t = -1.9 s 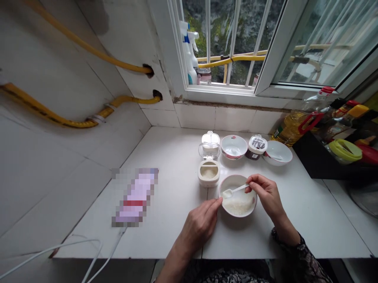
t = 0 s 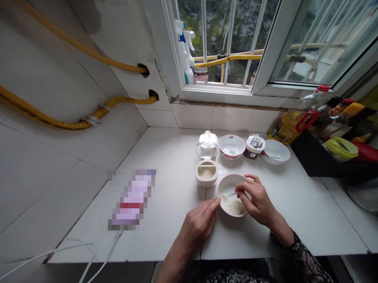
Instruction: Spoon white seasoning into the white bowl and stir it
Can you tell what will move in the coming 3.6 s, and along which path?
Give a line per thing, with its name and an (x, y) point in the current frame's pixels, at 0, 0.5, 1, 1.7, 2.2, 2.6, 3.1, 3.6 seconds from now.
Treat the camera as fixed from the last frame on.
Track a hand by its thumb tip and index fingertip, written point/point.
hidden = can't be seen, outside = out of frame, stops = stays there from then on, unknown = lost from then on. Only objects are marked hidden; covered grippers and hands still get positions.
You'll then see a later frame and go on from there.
small white plastic spoon: (230, 195) (235, 191) (230, 172) (250, 186) (240, 200) (239, 201) (240, 191) (241, 190)
right hand: (241, 189)/(237, 194) (248, 183)/(245, 187) (245, 169)/(242, 170) (258, 183)/(252, 186) (250, 197)/(242, 203) (250, 195)/(243, 199) (250, 183)/(245, 187) (253, 183)/(248, 187)

